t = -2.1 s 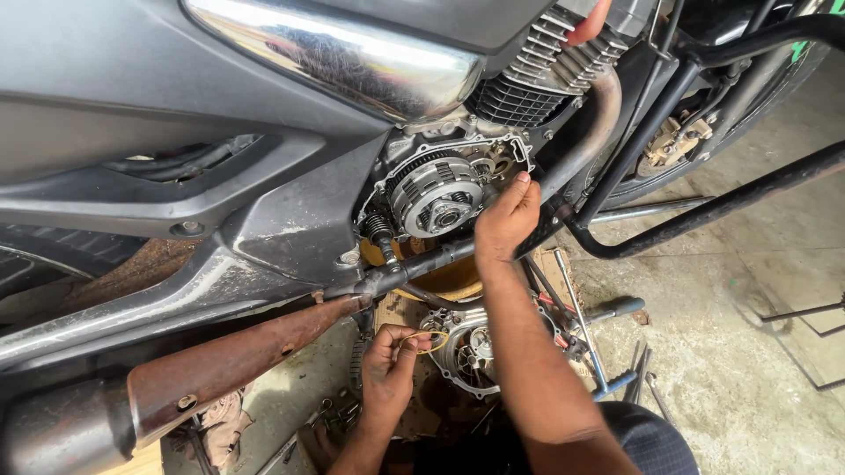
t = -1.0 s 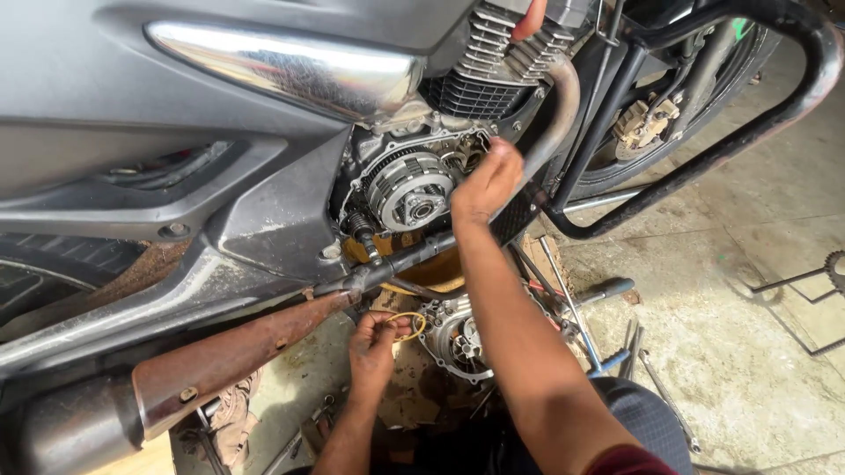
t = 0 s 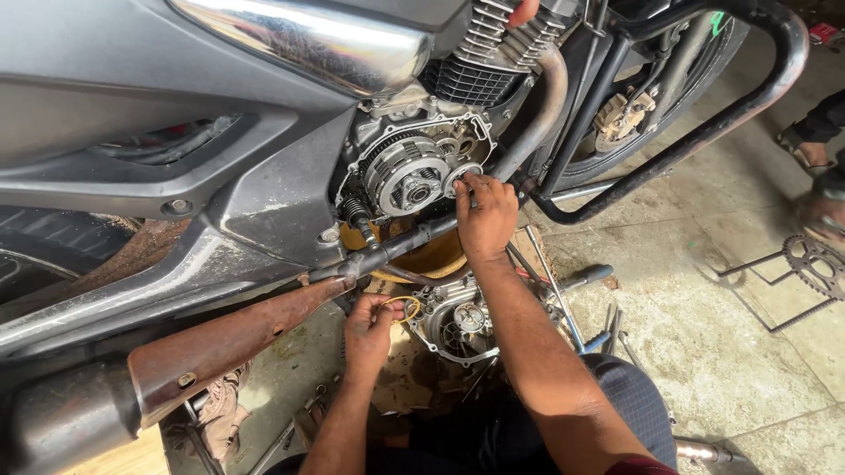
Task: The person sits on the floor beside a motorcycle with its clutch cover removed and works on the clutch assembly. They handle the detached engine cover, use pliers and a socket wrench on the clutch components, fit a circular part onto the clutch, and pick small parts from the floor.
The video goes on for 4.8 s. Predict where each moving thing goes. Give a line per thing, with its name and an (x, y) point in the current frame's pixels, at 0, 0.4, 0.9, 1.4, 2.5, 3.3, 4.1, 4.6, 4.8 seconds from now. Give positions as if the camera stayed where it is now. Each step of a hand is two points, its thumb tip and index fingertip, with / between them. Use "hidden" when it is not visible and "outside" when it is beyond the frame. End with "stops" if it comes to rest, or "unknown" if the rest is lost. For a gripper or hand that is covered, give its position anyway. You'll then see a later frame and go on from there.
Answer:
thin yellow ring: (403, 309) (404, 308) (391, 337) (382, 358) hidden (364, 356) stops
small metal lock nut: hidden (465, 180) (460, 175) (455, 170) (453, 173) (452, 166) (447, 172) (433, 171) (433, 171)
left hand: (389, 305)/(389, 301) (390, 305)/(392, 302) (370, 322)/(374, 320) (383, 334)/(383, 334) (407, 305)/(402, 287) (425, 197)/(444, 141) (422, 199)/(439, 145) (417, 197)/(427, 150) (418, 196)/(424, 154)
right hand: (458, 184)/(467, 177) (457, 184)/(466, 176) (468, 169)/(463, 183) (450, 179)/(461, 170) (452, 180)/(461, 169) (467, 169)/(466, 169) (462, 196)/(461, 172) (448, 204)/(457, 171) (445, 209)/(455, 173)

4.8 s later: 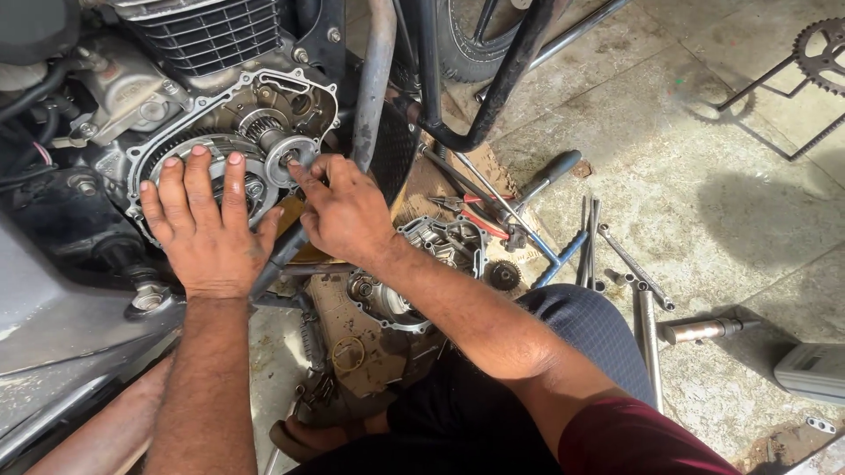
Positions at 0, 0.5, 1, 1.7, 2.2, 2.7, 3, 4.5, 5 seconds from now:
ratchet wrench with extension bar: (518, 205) (518, 205) (518, 205) (498, 222) (523, 206) outside outside hidden hidden
blue T-handle wrench: (533, 237) (533, 237) (539, 236) (625, 178) stops
steel ring spanner: (636, 267) (636, 267) (636, 267) (636, 267) (636, 267) (636, 267) (636, 267) (636, 267) (676, 263)
small chrome socket: hidden hidden hidden (430, 160) (419, 210) (377, 378) hidden hidden hidden
small metal lock nut: (291, 160) (271, 157) stops
left hand: (277, 205)/(235, 162) (277, 215)/(246, 169) (279, 217)/(243, 170) (272, 224)/(240, 177) (264, 234)/(225, 176) (336, 381)/(352, 378) (372, 367)/(374, 378) (294, 448)/(303, 425) outside/(176, 474)
right hand: (311, 211)/(293, 166) (363, 187)/(358, 175) (520, 200)/(530, 200) (497, 210)/(491, 211) (552, 208)/(553, 202) (574, 433)/(561, 423) outside outside (713, 301)/(714, 289)

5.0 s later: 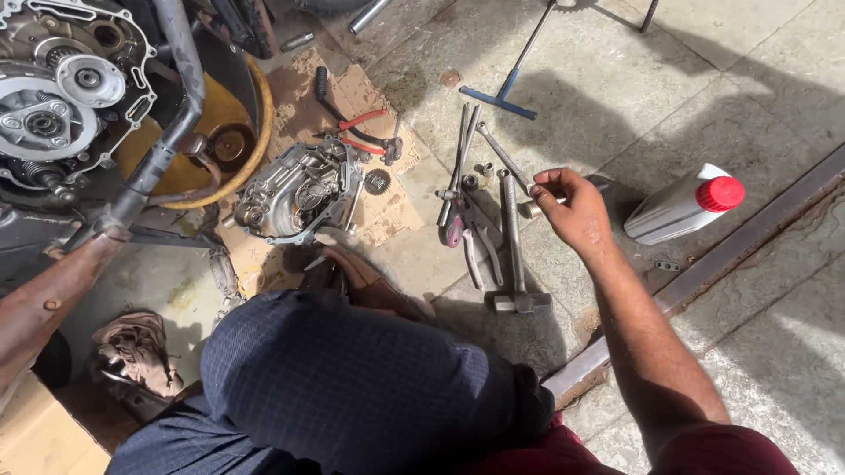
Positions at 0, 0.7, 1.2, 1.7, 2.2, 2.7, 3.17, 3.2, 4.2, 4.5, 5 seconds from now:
ratchet wrench with extension bar: hidden outside (161, 423) (163, 390) (181, 401) outside (132, 425) (110, 431) (253, 256) (241, 258) (238, 267)
steel ring spanner: (515, 169) (379, 233) stops
large dark socket: hidden hidden (397, 201) (367, 187) (132, 273) outside (57, 298) (10, 307) (30, 149) (14, 152) (8, 163)
left hand: (70, 446)/(98, 436) outside (111, 401)/(116, 380) (163, 376)/(186, 367) (176, 418)/(192, 407) outside (134, 437)/(161, 426) (108, 439)/(148, 424) (147, 184)/(177, 190) (131, 189)/(159, 190) (129, 194)/(153, 197)
right hand: (533, 193)/(536, 183) (463, 121)/(457, 114) (376, 191)/(367, 168) (351, 175)/(366, 167) (160, 245)/(129, 233) outside/(7, 372) outside outside/(20, 362) (257, 298)/(244, 251) (244, 304)/(234, 254) (242, 312)/(232, 265)

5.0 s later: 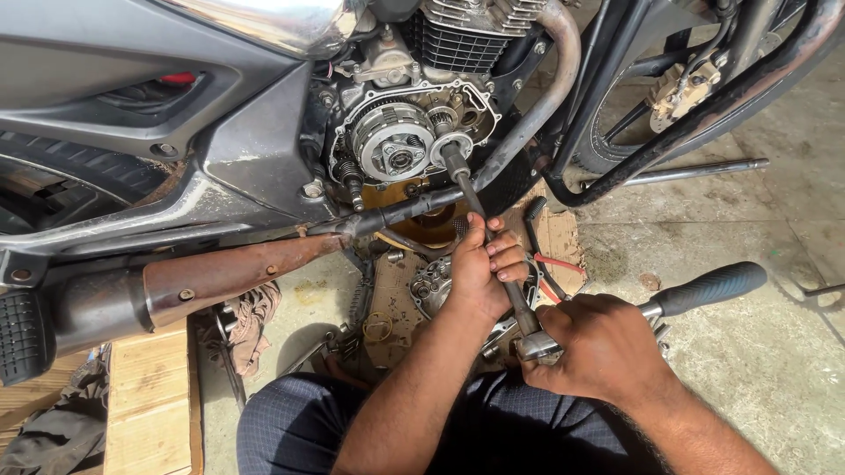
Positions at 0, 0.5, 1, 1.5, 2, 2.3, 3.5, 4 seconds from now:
ratchet wrench with extension bar: (526, 319) (525, 318) (527, 306) (521, 306) (516, 301) stops
large dark socket: (454, 161) (451, 160) (447, 162) (440, 163) (437, 160) (435, 160) stops
left hand: (470, 211)/(492, 227) (469, 210)/(488, 225) (476, 206)/(492, 219) (485, 229)/(501, 242) (480, 226)/(498, 238) (480, 226)/(499, 238) (472, 224)/(492, 237) (467, 222)/(487, 236)
right hand: (531, 362)/(549, 325) (538, 363)/(555, 321) (515, 341)/(533, 319) (530, 351)/(540, 316) (549, 341)/(535, 300) (545, 338)/(532, 301) (534, 351)/(539, 319) (551, 340)/(550, 306)

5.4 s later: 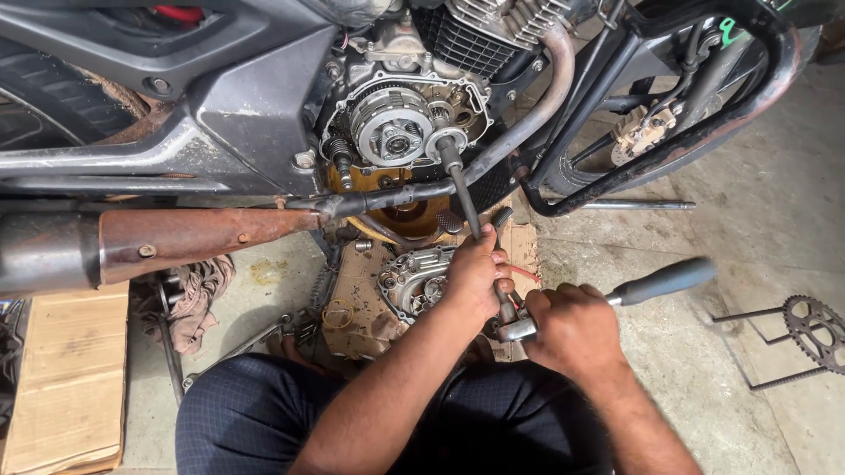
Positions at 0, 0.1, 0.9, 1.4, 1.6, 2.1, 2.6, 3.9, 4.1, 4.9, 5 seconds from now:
ratchet wrench with extension bar: (508, 311) (509, 310) (514, 299) (509, 301) (510, 302) (510, 299) (511, 307) (510, 305) (524, 295) (515, 304) (525, 299)
large dark socket: (449, 154) (448, 159) (458, 147) (469, 155) (466, 161) (476, 151) stops
left hand: (487, 224)/(492, 239) (488, 222)/(492, 237) (492, 209)/(496, 222) (497, 211)/(499, 229) (495, 213)/(498, 230) (497, 207)/(500, 224) (495, 210)/(495, 224) (494, 207)/(496, 211) (499, 202)/(501, 208) stops
right hand: (522, 334)/(527, 320) (520, 325)/(531, 320) (530, 323)/(538, 307) (517, 329)/(536, 324) (501, 345)/(511, 330) (514, 330)/(528, 302) (520, 334)/(537, 317) (522, 331)/(531, 322) (509, 335)/(513, 323) (526, 326)/(542, 324) (510, 335)/(520, 330)

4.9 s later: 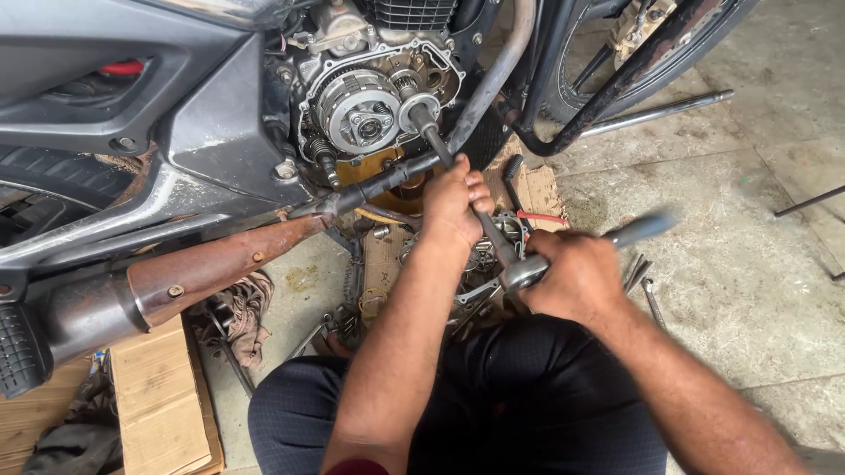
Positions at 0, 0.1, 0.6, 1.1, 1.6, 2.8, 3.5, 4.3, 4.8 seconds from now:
ratchet wrench with extension bar: (507, 253) (514, 246) (513, 251) (506, 257) (511, 271) (501, 282) (500, 288) (497, 290) (496, 294)
large dark socket: (422, 117) (420, 116) (419, 118) (412, 118) (416, 121) (413, 128) (423, 135) (422, 136) (419, 141)
left hand: (464, 156)/(468, 159) (466, 153)/(468, 157) (465, 154)/(469, 160) (370, 267)/(376, 264) (323, 259)/(321, 258) (365, 282)/(364, 276) (399, 146)/(401, 148) (400, 157)/(396, 148) (405, 149)/(403, 141)
right hand: (522, 273)/(536, 267) (503, 288)/(513, 280) (502, 299)/(517, 283) (500, 285)/(522, 265) (502, 294)/(522, 278) (495, 298)/(514, 287) (499, 307)/(512, 296) (498, 317)/(512, 300) (497, 318)/(510, 301)

